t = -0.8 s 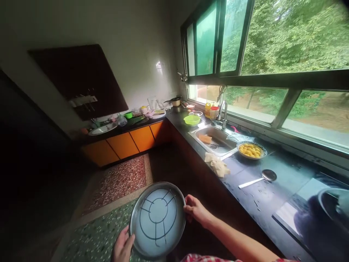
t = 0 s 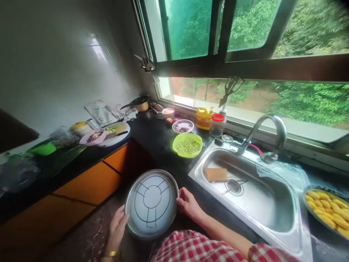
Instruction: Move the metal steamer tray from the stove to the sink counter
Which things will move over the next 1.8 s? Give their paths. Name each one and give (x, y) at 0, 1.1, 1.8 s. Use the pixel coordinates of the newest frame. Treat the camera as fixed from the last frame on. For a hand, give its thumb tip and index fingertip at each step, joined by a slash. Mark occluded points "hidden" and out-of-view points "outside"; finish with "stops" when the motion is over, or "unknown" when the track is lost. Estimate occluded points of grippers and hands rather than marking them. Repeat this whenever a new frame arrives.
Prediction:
round metal steamer tray: (152, 203) (157, 128) (156, 126)
wire steaming rack: (152, 197) (157, 127) (153, 121)
left hand: (131, 212)/(127, 206) (152, 129)/(154, 129) (146, 126)/(148, 127)
right hand: (176, 199)/(180, 198) (164, 136)/(165, 137) (151, 127)/(155, 125)

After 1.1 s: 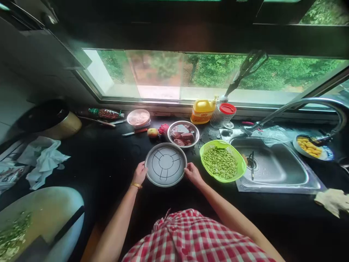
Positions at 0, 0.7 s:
left hand: (148, 168)/(147, 163) (135, 172)/(134, 168)
right hand: (185, 169)/(186, 169) (157, 171)/(158, 162)

